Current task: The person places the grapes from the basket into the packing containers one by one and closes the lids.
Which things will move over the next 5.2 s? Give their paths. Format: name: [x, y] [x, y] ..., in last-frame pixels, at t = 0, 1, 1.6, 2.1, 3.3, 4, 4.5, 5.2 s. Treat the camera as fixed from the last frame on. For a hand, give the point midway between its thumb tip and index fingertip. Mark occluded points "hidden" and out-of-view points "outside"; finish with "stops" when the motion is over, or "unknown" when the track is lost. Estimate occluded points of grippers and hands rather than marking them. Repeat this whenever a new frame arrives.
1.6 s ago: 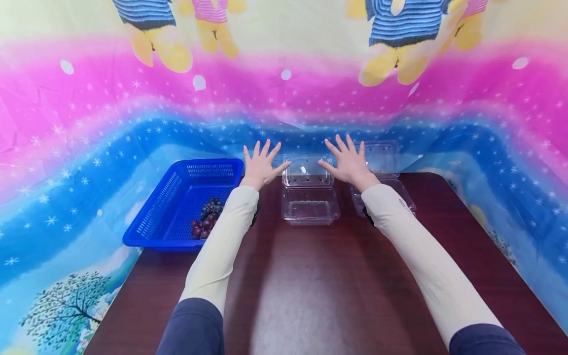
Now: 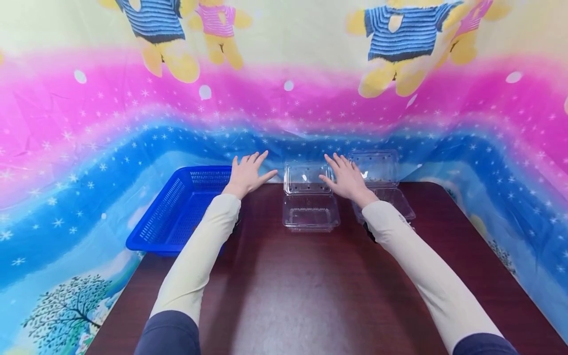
left hand: [275, 161] [265, 166] [259, 169] [256, 172] [248, 180] [242, 183] [238, 186] [234, 191]

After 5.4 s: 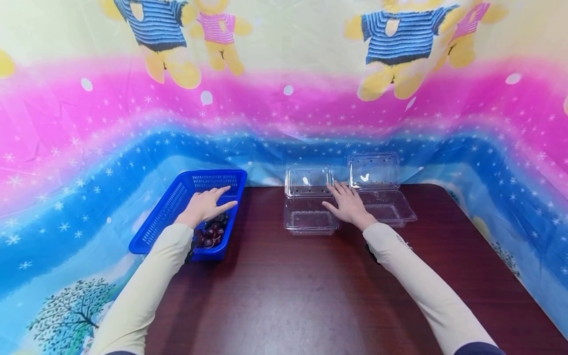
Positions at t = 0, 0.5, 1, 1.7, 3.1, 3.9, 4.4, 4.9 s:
left hand: [234, 195] [233, 198] [232, 200] [230, 205] [228, 215] [226, 219] stops

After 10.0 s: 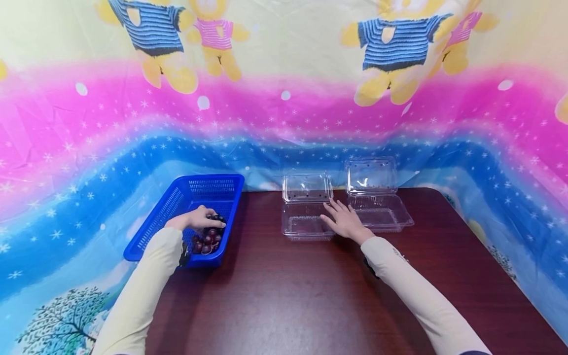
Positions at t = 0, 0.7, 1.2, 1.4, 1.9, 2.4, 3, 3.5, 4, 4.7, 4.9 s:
bunch of dark blue-black grapes: [216, 220] [215, 219] [215, 217] [215, 216] [216, 213] [216, 211] [216, 208] [214, 205] [214, 202] [219, 197] [221, 196]
left hand: [223, 224] [220, 222] [219, 213] [219, 211] [220, 208] [220, 205] [220, 204] [219, 200] [219, 197] [225, 192] [227, 191]

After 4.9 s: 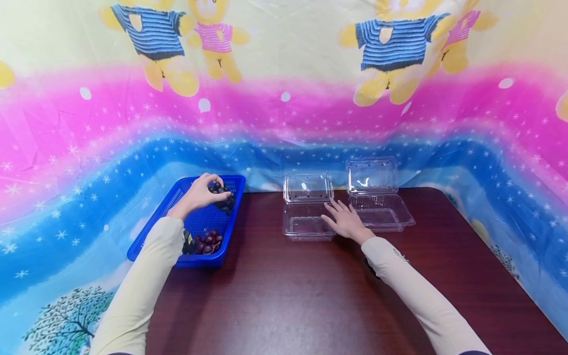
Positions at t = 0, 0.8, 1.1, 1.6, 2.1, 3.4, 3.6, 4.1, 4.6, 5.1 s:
bunch of dark blue-black grapes: [222, 196] [224, 194] [225, 192] [226, 188] [232, 185] [248, 181] [252, 181] [258, 183] [262, 184] [267, 184]
left hand: [228, 192] [231, 188] [231, 185] [233, 182] [239, 179] [256, 177] [259, 177] [266, 177] [270, 178] [275, 179]

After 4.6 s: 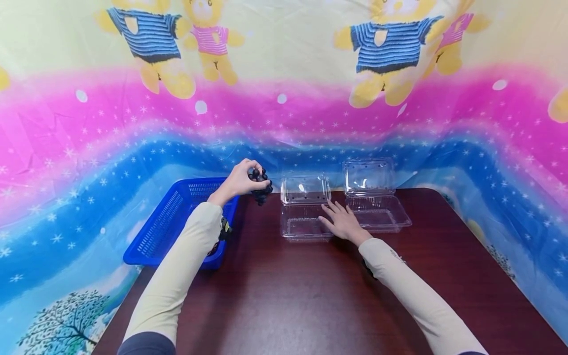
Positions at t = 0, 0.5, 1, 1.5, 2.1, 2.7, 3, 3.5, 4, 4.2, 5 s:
bunch of dark blue-black grapes: [259, 185] [264, 186] [269, 188] [274, 188] [280, 190] [286, 193] [289, 195] [291, 200] [291, 205] [291, 206] [296, 209]
left hand: [267, 180] [272, 180] [276, 182] [282, 183] [288, 185] [294, 189] [297, 191] [299, 197] [299, 200] [299, 201] [304, 204]

